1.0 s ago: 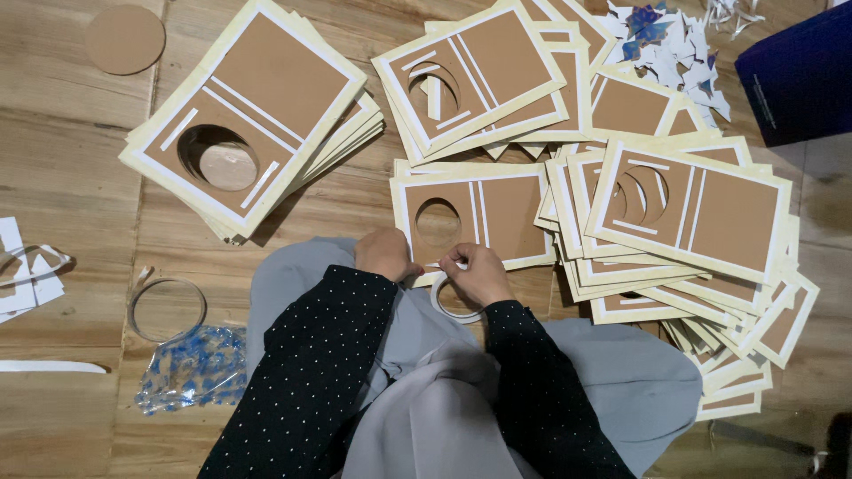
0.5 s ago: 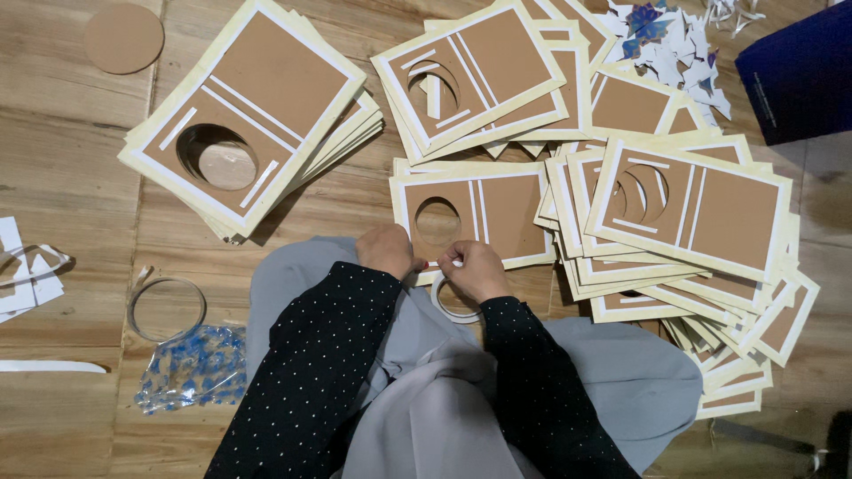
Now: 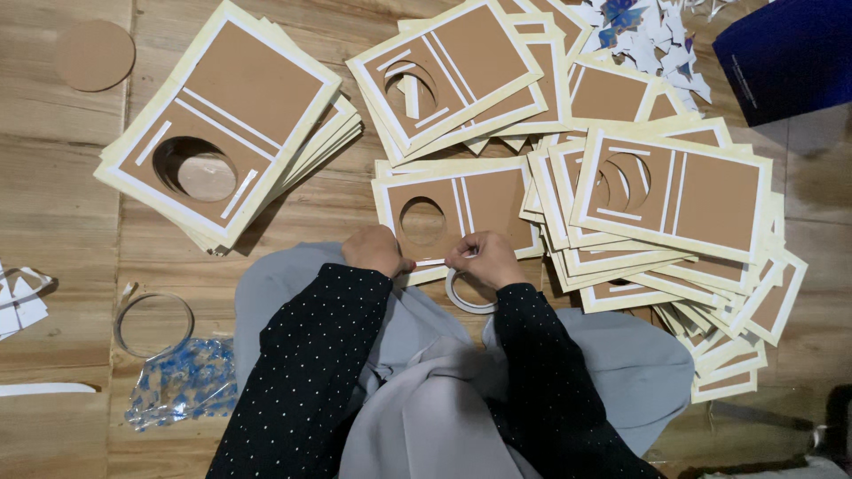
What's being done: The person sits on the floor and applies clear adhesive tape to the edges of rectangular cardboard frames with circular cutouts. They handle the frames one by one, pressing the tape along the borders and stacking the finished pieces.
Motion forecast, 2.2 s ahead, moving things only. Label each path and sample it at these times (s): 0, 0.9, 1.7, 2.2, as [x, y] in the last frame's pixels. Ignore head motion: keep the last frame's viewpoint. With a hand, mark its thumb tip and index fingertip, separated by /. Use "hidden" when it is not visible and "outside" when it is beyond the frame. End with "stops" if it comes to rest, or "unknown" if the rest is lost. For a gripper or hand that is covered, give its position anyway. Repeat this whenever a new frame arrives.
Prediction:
white adhesive tape roll: [473, 287] [471, 293] [490, 283] [493, 293]
left hand: [412, 267]/[385, 248] [413, 265]/[388, 249] [425, 278]/[434, 264] [419, 275]/[442, 258]
right hand: [449, 264]/[452, 257] [450, 262]/[454, 258] [448, 258]/[453, 257] [485, 240]/[491, 229]

